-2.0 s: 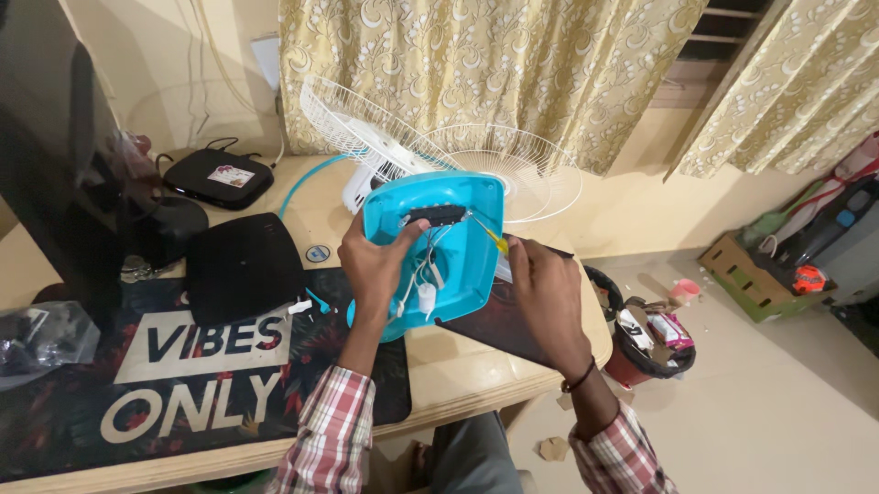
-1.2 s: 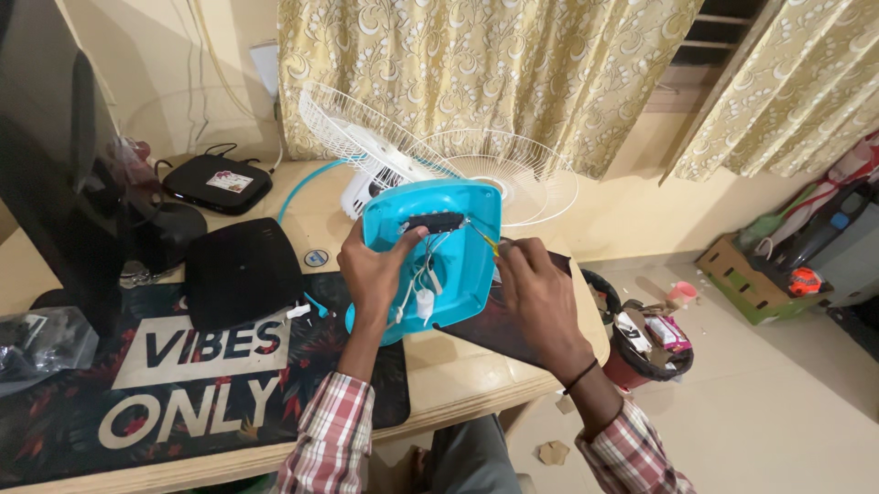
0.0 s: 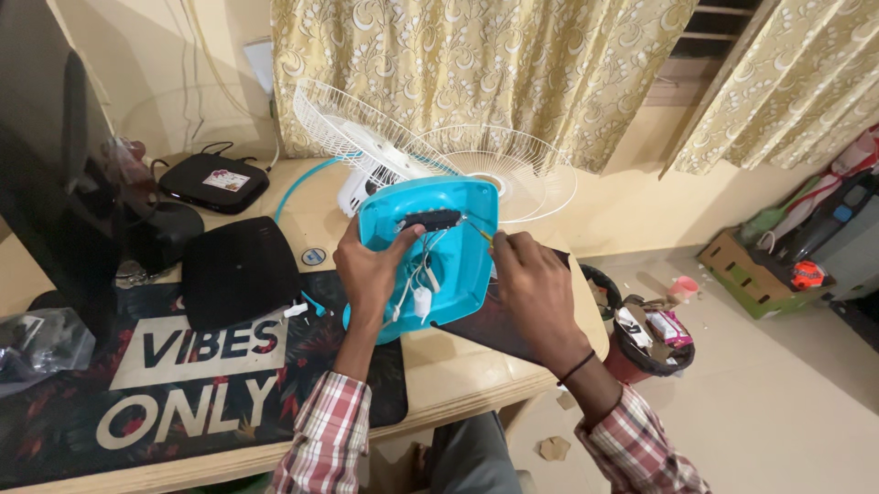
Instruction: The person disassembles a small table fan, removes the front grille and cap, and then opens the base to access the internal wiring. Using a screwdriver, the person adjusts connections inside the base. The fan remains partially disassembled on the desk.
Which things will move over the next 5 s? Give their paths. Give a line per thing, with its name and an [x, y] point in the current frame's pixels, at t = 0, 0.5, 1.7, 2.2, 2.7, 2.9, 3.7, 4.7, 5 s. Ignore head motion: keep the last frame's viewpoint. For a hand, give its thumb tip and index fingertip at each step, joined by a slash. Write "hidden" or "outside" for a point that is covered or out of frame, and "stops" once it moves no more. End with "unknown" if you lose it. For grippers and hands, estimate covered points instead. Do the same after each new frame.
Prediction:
yellow-handled screwdriver: [488, 237] [489, 239] [490, 248] [482, 242] [486, 242] [491, 255] [490, 249] [490, 244] [496, 251]
right hand: [492, 258]/[497, 243] [500, 236]/[501, 237] [494, 263]/[494, 243] [486, 259]/[489, 242] [494, 242]/[506, 250] [489, 265]/[503, 254] [501, 275]/[495, 254] [501, 245]/[508, 248] [503, 265]/[505, 250]

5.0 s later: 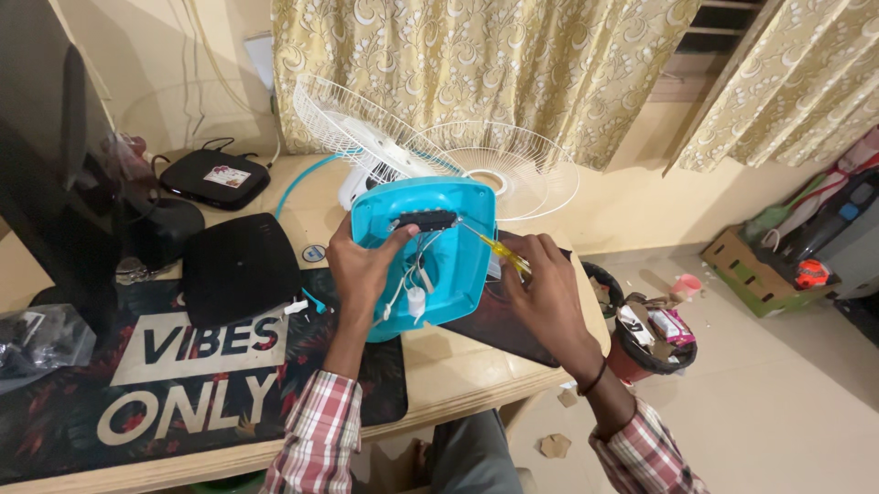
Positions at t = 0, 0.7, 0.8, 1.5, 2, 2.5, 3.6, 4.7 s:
right hand: [506, 262]/[507, 247] [506, 262]/[506, 247] [505, 261]/[506, 244] [506, 244]/[509, 249] [504, 270]/[517, 259] [506, 270]/[507, 247] [498, 251]/[504, 255] [493, 265]/[497, 248]

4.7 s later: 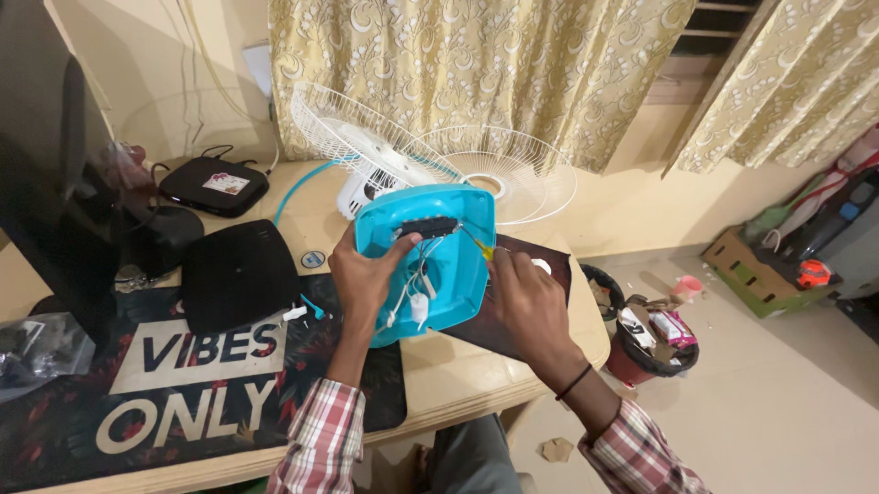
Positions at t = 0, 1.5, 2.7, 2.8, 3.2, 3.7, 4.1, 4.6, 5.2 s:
right hand: [492, 269]/[496, 252] [508, 280]/[508, 261] [509, 253]/[509, 260] [507, 256]/[508, 260] [504, 274]/[500, 244] [507, 267]/[504, 246] [499, 262]/[497, 271] [497, 264]/[501, 255] [488, 259]/[492, 264]

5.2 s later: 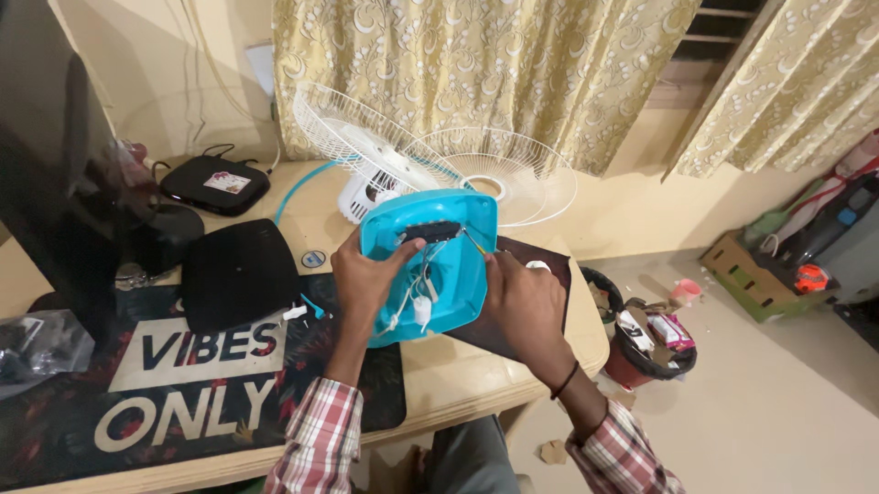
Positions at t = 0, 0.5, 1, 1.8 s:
left hand: [420, 241]/[393, 221] [416, 240]/[392, 221] [404, 222]/[384, 208] [405, 224]/[387, 211]
right hand: [489, 260]/[493, 266] [500, 262]/[485, 270] [507, 276]/[509, 257] [506, 274]/[502, 245]

